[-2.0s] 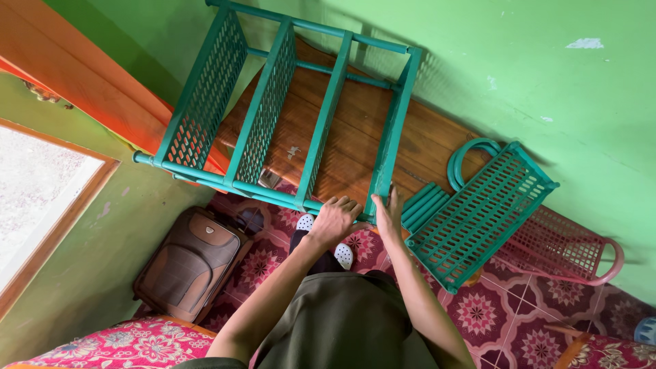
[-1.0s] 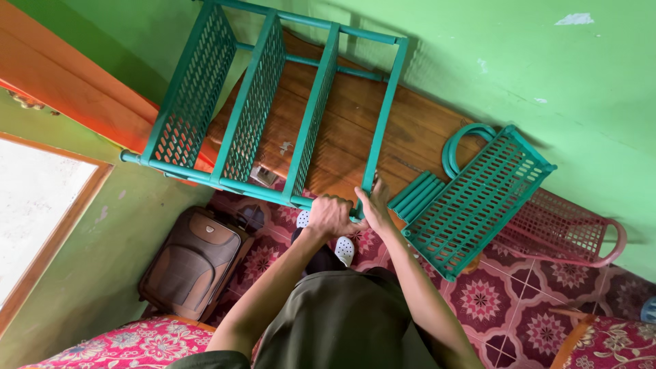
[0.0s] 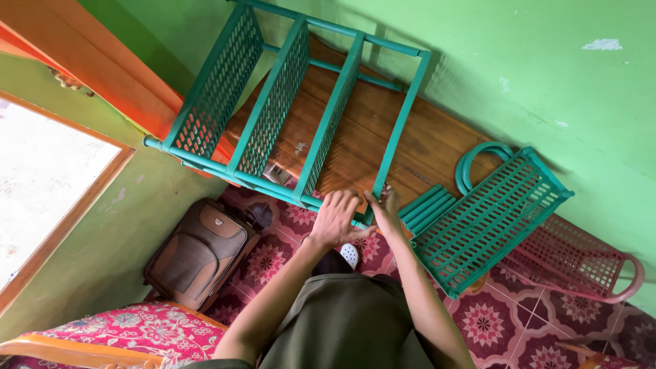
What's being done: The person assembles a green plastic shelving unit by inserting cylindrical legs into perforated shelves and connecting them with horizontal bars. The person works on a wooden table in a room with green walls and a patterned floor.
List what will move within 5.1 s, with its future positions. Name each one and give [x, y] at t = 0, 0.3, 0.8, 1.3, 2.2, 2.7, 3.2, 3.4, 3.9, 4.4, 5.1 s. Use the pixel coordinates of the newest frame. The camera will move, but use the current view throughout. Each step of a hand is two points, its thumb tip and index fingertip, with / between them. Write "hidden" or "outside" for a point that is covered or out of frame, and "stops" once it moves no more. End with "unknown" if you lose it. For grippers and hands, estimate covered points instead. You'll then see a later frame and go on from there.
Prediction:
green plastic shelving unit: [299, 113] [298, 117] [303, 121] [301, 164] [317, 162] [345, 101] [350, 53] [356, 47] [354, 38] [355, 36] [356, 28]
left hand: [370, 228]/[353, 204] [328, 215]/[292, 204] [313, 206]/[314, 204] [318, 232]/[322, 220] [369, 140]/[359, 150] [435, 176]/[411, 151] [473, 186]/[431, 153] [466, 166]/[433, 145] [479, 160]/[445, 136] [490, 157]/[449, 139] [492, 159]/[450, 134]
right hand: [367, 193]/[375, 195] [370, 199]/[374, 200] [386, 211]/[385, 213] [419, 253]/[415, 237] [395, 267]/[444, 240] [416, 210]/[477, 185] [429, 153]/[479, 124] [427, 149]/[494, 116] [436, 142]/[493, 118] [443, 139]/[494, 120] [440, 139]/[489, 119]

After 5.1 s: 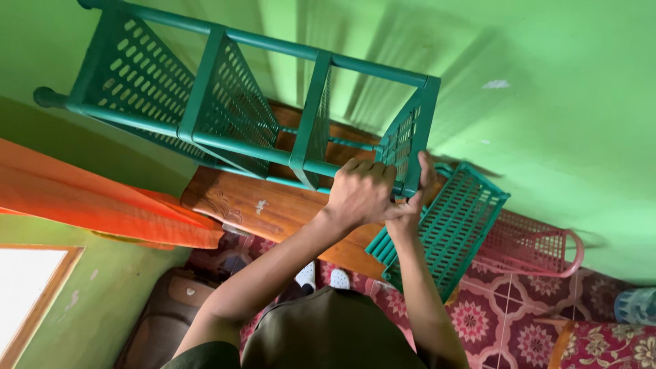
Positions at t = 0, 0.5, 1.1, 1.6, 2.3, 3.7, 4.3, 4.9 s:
green plastic shelving unit: [275, 105] [278, 104] [286, 98] [288, 96] [283, 100] [284, 173] [269, 168] [264, 170]
left hand: [422, 201]/[382, 182] [410, 201]/[359, 186] [405, 210]/[369, 188] [403, 186]/[381, 168] [326, 179]/[306, 165] [320, 202]/[305, 182] [302, 183]/[285, 161] [304, 174]/[290, 163]
right hand: [377, 184]/[412, 163] [381, 182]/[403, 161] [390, 201]/[407, 177] [384, 185]/[416, 158] [388, 176]/[405, 163] [376, 240]/[387, 224] [357, 223]/[372, 206] [352, 212]/[365, 193]

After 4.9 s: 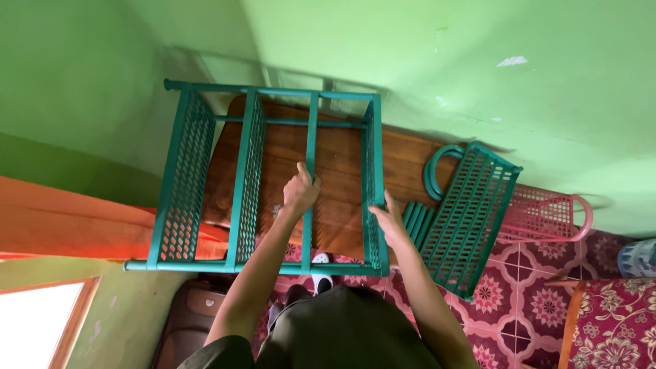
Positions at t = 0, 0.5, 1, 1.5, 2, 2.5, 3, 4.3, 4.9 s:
green plastic shelving unit: [277, 179] [283, 189] [281, 185] [280, 188] [283, 191] [282, 191] [281, 192] [308, 226] [306, 196]
left hand: [318, 178]/[302, 169] [381, 273]/[368, 255] [383, 270]/[368, 258] [383, 270]/[367, 259] [390, 270]/[358, 274] [388, 269]/[361, 271] [336, 272]/[310, 273] [354, 229]/[340, 235] [402, 242]/[383, 230]
right hand: [369, 209]/[379, 189] [370, 230]/[374, 220] [385, 259]/[389, 240] [384, 262]/[387, 244] [386, 261]/[384, 252] [381, 260]/[383, 257] [381, 257]/[383, 251] [404, 287]/[439, 264] [418, 254]/[449, 232]

